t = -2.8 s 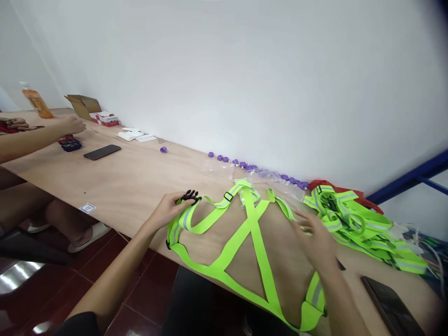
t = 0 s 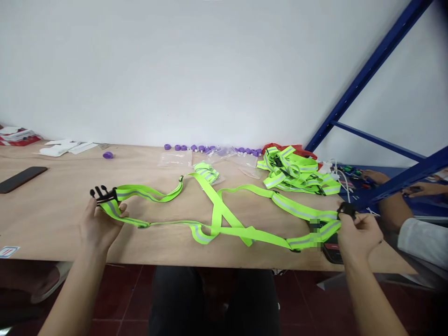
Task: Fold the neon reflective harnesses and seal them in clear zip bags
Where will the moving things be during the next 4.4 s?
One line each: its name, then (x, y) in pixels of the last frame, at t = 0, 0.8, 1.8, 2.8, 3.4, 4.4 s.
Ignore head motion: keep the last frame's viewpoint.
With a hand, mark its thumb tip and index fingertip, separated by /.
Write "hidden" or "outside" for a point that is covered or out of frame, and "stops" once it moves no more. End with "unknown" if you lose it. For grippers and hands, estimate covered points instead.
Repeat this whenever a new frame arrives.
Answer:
neon green reflective harness: (218, 215) (231, 224) (231, 226) (233, 229) stops
left hand: (98, 192)/(110, 193) (226, 234)/(225, 213) (224, 235)/(223, 212) (227, 244)/(227, 219) (225, 242)/(225, 219) (231, 245)/(231, 214)
right hand: (339, 211)/(338, 208) (230, 233)/(242, 215) (241, 230)/(247, 209) (243, 245)/(244, 235) (242, 246)/(241, 235) (229, 263)/(234, 226)

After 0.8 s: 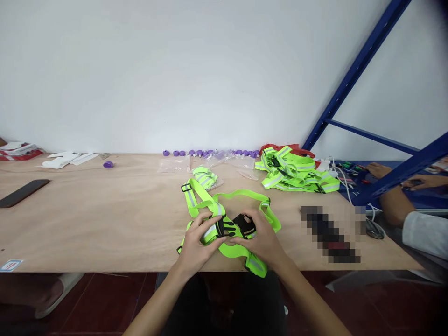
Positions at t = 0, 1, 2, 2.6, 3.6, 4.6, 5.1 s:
neon green reflective harness: (230, 227) (229, 228) (231, 231) (231, 230) (233, 232) (229, 211) (232, 199)
left hand: (225, 236)/(223, 216) (223, 238)/(221, 215) (226, 246)/(225, 222) (224, 245)/(223, 221) (230, 247)/(229, 217) (167, 216)/(172, 203) (172, 204)/(166, 193)
right hand: (230, 236)/(240, 216) (240, 232)/(245, 210) (242, 247)/(242, 237) (241, 248)/(239, 237) (229, 266)/(233, 228) (289, 218)/(288, 205) (298, 205)/(298, 194)

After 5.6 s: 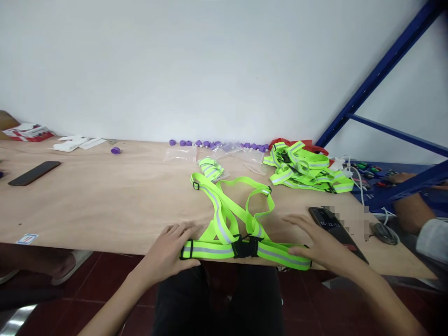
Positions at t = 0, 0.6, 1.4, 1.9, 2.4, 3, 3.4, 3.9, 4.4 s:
neon green reflective harness: (238, 229) (230, 216) (234, 217) (230, 203) (232, 207) (235, 217) (236, 218) (236, 223) (236, 223)
left hand: (197, 261)/(200, 232) (211, 273)/(213, 236) (220, 180)/(220, 165) (221, 162)/(218, 153) (257, 276)/(262, 236) (253, 271)/(263, 239) (187, 257)/(193, 239) (189, 254)/(192, 235) (178, 262)/(185, 254)
right hand: (284, 242)/(277, 217) (229, 198)/(229, 183) (256, 174)/(261, 176) (258, 183)/(255, 178) (250, 167)/(247, 162) unknown

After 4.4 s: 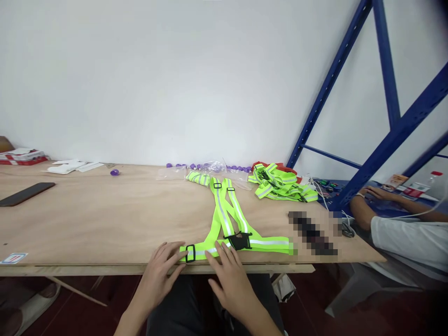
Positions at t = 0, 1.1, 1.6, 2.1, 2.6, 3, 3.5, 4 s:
neon green reflective harness: (231, 224) (234, 224) (237, 224) (239, 223) (237, 222) stops
left hand: (182, 264)/(187, 256) (195, 246)/(182, 239) (206, 239)/(199, 237) (220, 243)/(206, 222) (210, 237)/(209, 226) (241, 229)/(244, 220) (260, 244)/(256, 228) (255, 252)/(255, 242)
right hand: (214, 274)/(205, 249) (217, 266)/(213, 242) (217, 264)/(212, 244) (224, 261)/(217, 251) (221, 262)/(216, 250) (229, 263)/(223, 245) (247, 270)/(238, 269) (288, 261)/(283, 243)

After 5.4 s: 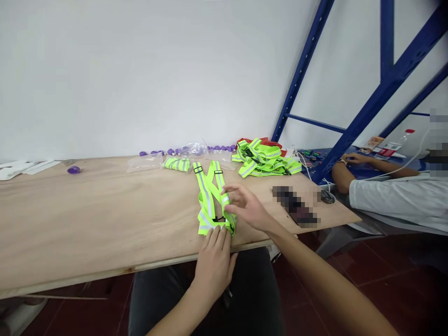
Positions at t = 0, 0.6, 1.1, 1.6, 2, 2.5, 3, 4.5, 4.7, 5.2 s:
neon green reflective harness: (214, 201) (214, 198) (217, 202) (216, 208) (216, 210) (214, 210) (215, 211) (220, 211) stops
left hand: (233, 251)/(231, 230) (206, 234)/(212, 239) (213, 239)/(214, 224) (217, 254)/(217, 234) (219, 254)/(221, 231) (220, 254)/(221, 231) (219, 250)/(222, 232) (222, 243)/(219, 232) (223, 243)/(220, 233) (225, 247)/(220, 232)
right hand: (225, 207)/(222, 192) (201, 225)/(190, 225) (225, 234)/(220, 223) (227, 223)/(222, 226) (208, 204)/(210, 211) (202, 207)/(202, 205) (204, 201)/(202, 202) (201, 176)/(199, 175) (200, 172)/(199, 172) (205, 169)/(203, 167)

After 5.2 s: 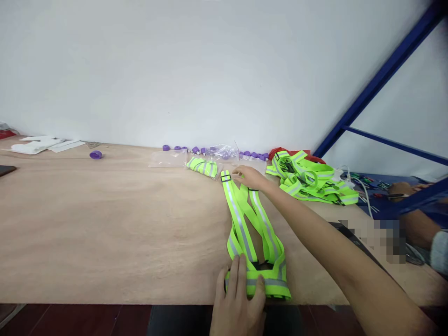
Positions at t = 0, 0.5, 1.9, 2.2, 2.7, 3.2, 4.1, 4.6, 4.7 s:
neon green reflective harness: (255, 241) (253, 239) (264, 256) (265, 254) (260, 240) (260, 238) (265, 254) (262, 250) (262, 249)
left hand: (262, 299)/(258, 277) (259, 308)/(264, 279) (242, 301)/(269, 285) (260, 297)/(265, 286) (251, 251)/(251, 237) (250, 251)/(255, 250) (260, 295)/(265, 275) (258, 253)/(258, 251) (257, 252)/(256, 250)
right hand: (235, 179)/(233, 175) (282, 257)/(271, 244) (287, 307)/(279, 296) (286, 299)/(278, 280) (271, 260)/(264, 248) (275, 264)/(267, 261) (281, 299)/(274, 284) (274, 259)/(264, 240) (272, 258)/(265, 238)

